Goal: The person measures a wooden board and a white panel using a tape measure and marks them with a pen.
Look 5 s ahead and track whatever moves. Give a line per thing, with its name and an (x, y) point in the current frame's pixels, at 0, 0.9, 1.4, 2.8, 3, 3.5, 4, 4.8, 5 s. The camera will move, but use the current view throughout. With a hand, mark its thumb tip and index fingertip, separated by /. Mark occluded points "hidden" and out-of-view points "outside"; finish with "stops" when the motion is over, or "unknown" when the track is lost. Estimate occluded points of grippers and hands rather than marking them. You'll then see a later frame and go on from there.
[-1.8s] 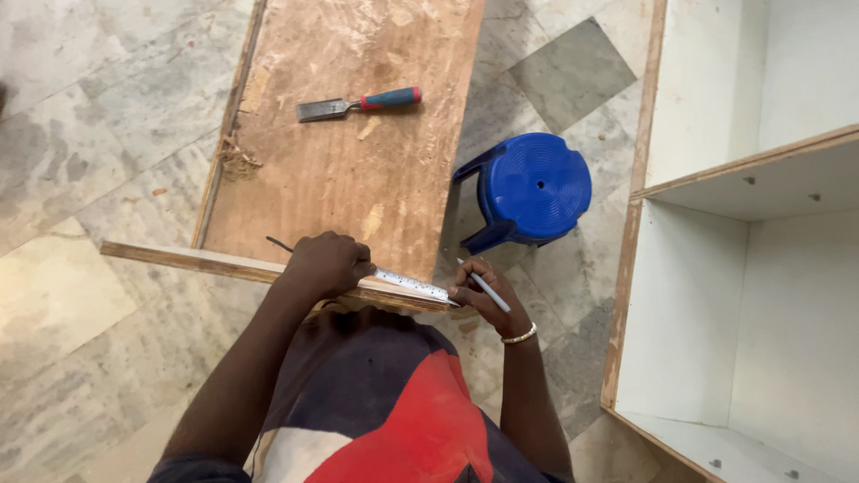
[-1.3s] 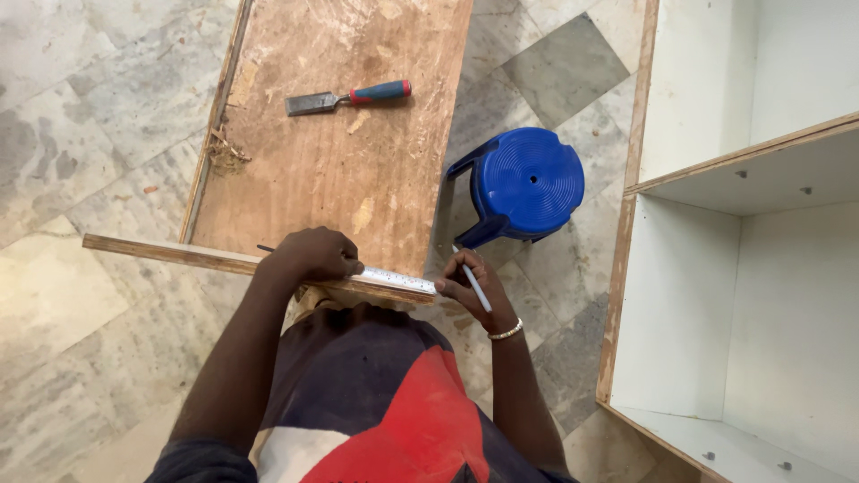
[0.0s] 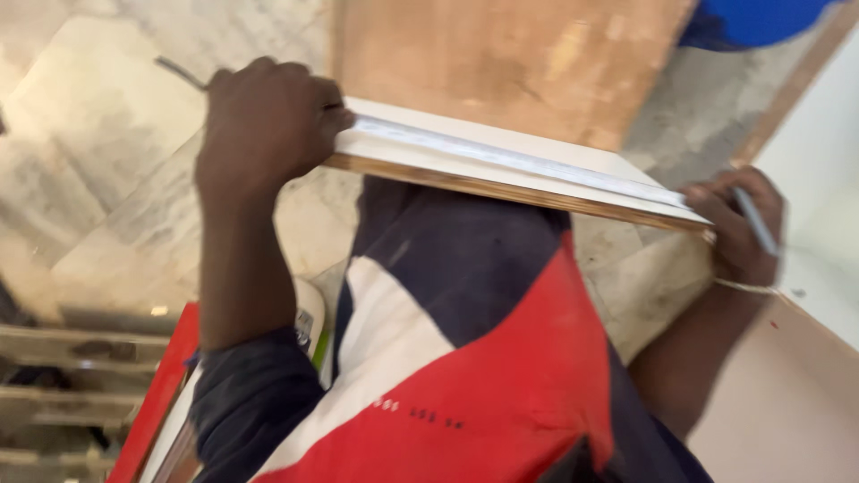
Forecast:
blue and white tape measure: (342, 121) (146, 125) (455, 184) (655, 213) (654, 191) (652, 155) (647, 171) (643, 165) (642, 165)
grey pen: (756, 221) (611, 201) (535, 186) (672, 294) (677, 251) (672, 235) (672, 210) (683, 182) (682, 183)
left hand: (347, 115)/(332, 109) (203, 108)/(120, 66) (498, 253)/(495, 81) (644, 207)/(648, 208) (641, 190)/(646, 185) (651, 180)/(644, 149) (659, 196)/(663, 152) (658, 203)/(669, 156) (653, 209)/(660, 159)
right hand: (693, 196)/(712, 200) (548, 141)/(586, 143) (457, 196)/(496, 169) (685, 238)/(711, 258) (697, 197)/(711, 210) (675, 189)/(684, 200) (657, 171)/(681, 182) (659, 153)/(688, 167) (656, 155)/(683, 169)

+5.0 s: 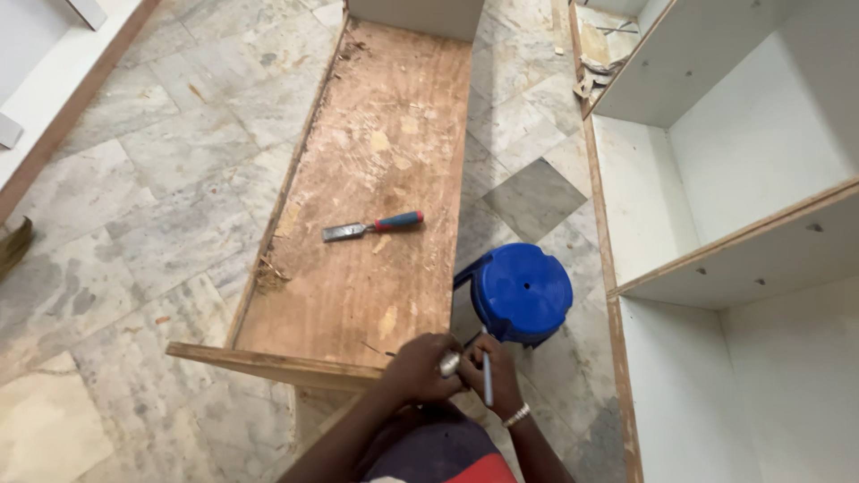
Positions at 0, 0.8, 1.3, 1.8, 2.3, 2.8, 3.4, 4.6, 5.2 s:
blue and white tape measure: (450, 364) (453, 343) (519, 353) (543, 365) (550, 378) (553, 380) (531, 393) (420, 447) (437, 451)
grey pen: (487, 373) (532, 344) (585, 339) (603, 348) (615, 349) (618, 351) (573, 385) (459, 447) (471, 448)
left hand: (461, 387)/(455, 355) (460, 342)/(450, 345) (527, 354)/(518, 350) (551, 363)/(543, 360) (558, 371)/(548, 369) (563, 372)/(555, 375) (526, 385)/(527, 381) (406, 431)/(416, 421) (411, 427)/(415, 405)
right hand: (462, 359)/(481, 363) (500, 336)/(516, 332) (554, 332)/(575, 332) (569, 348)/(593, 343) (584, 360)/(600, 346) (583, 356)/(602, 349) (556, 416)/(551, 379) outside/(430, 437) (446, 457)/(450, 423)

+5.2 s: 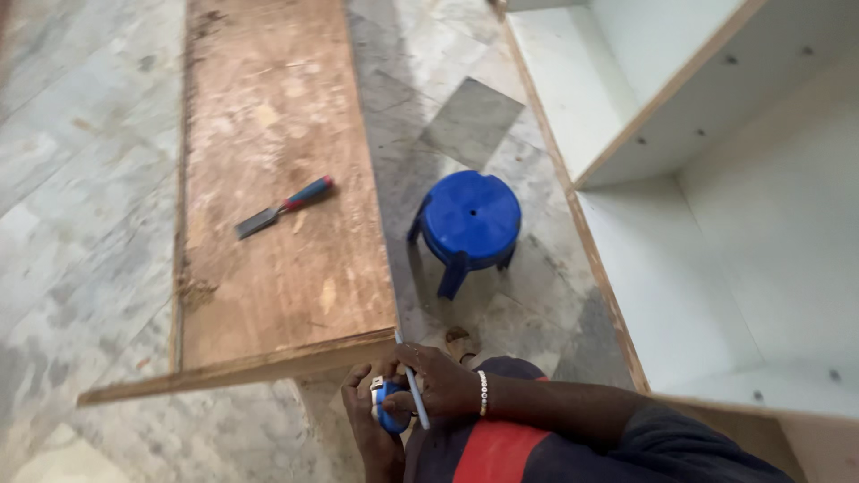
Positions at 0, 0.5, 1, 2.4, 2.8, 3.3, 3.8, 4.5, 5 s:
blue and white tape measure: (388, 404) (455, 360) (532, 343) (304, 323) (317, 315) (329, 305) (330, 307) (327, 313) (330, 305)
grey pen: (415, 392) (477, 340) (552, 301) (373, 354) (372, 345) (375, 315) (389, 302) (372, 290) (394, 315)
left hand: (361, 389)/(365, 367) (475, 346)/(456, 340) (549, 347)/(529, 336) (321, 330)/(295, 313) (330, 317)/(304, 302) (343, 308)/(323, 301) (341, 307)/(323, 300) (344, 316)/(321, 311) (341, 300)/(320, 291)
right hand: (389, 407)/(390, 374) (463, 355)/(468, 333) (538, 319)/(540, 300) (347, 364)/(336, 336) (347, 355)/(346, 329) (355, 324)/(364, 307) (358, 300)/(373, 295) (359, 299)/(354, 291) (366, 328)/(369, 313)

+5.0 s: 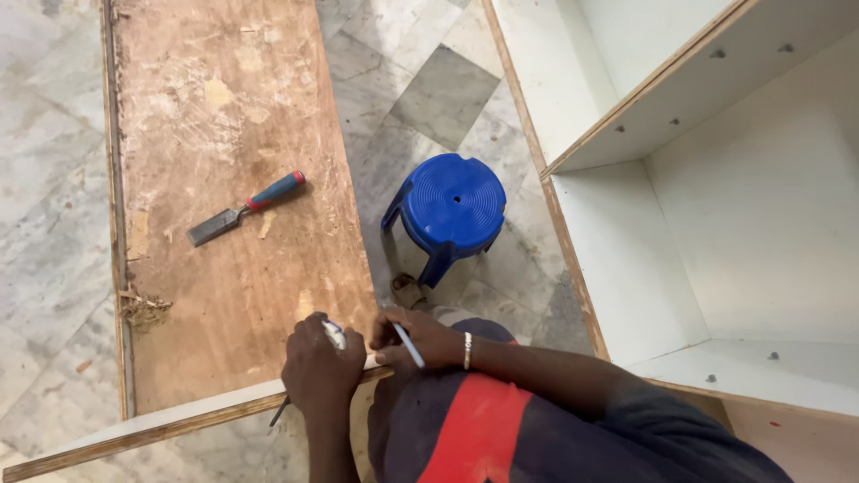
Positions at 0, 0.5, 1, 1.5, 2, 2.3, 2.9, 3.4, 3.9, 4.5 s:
blue and white tape measure: (333, 334) (329, 331) (333, 332) (334, 332) (335, 342) (334, 365) (323, 350) (315, 344) (318, 345) hidden
grey pen: (407, 343) (398, 365) (400, 367) (397, 360) (387, 351) (380, 364) (396, 315) (409, 317) (385, 312) (343, 241)
left hand: (346, 329)/(320, 318) (344, 328)/(319, 316) (343, 330)/(322, 324) (346, 334)/(323, 329) (348, 338)/(324, 333) (346, 355)/(323, 345) (334, 346)/(309, 335) (327, 338)/(301, 328) (332, 339)/(306, 334) (313, 289)/(280, 293)
right hand: (377, 361)/(377, 340) (368, 378)/(373, 357) (369, 379)/(371, 357) (369, 378)/(375, 356) (388, 388)/(367, 364) (383, 384)/(363, 379) (380, 330)/(379, 338) (393, 334)/(396, 336) (369, 331)/(375, 334) (330, 256)/(338, 261)

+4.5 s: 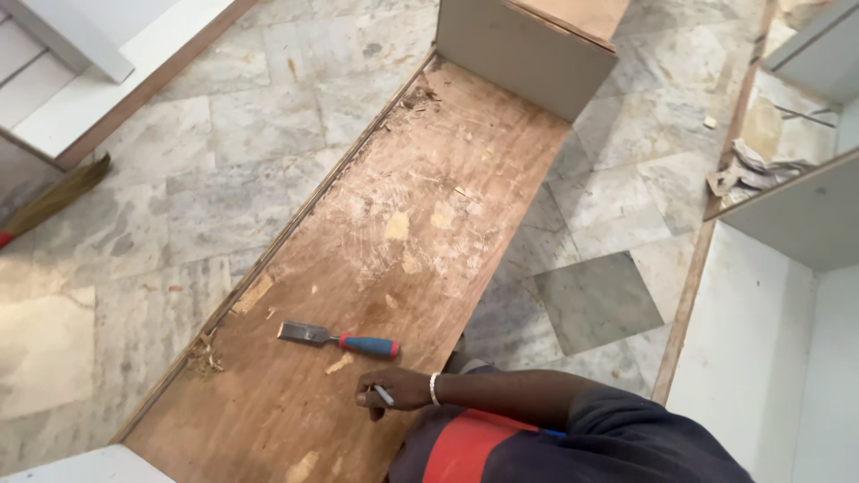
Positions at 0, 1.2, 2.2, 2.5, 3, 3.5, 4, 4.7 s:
blue and white tape measure: hidden outside (373, 436) (386, 432) (410, 451) outside outside outside
grey pen: (384, 394) (361, 472) (419, 201) (452, 245) (396, 360) (239, 372) (215, 467) (315, 477)
left hand: (310, 428)/(286, 404) outside/(326, 476) (377, 429)/(375, 435) (392, 412)/(391, 419) (405, 437)/(407, 443) outside outside outside
right hand: (359, 400)/(364, 404) outside (393, 217)/(408, 196) (437, 239)/(440, 235) (376, 367)/(382, 374) (220, 386)/(220, 392) outside outside

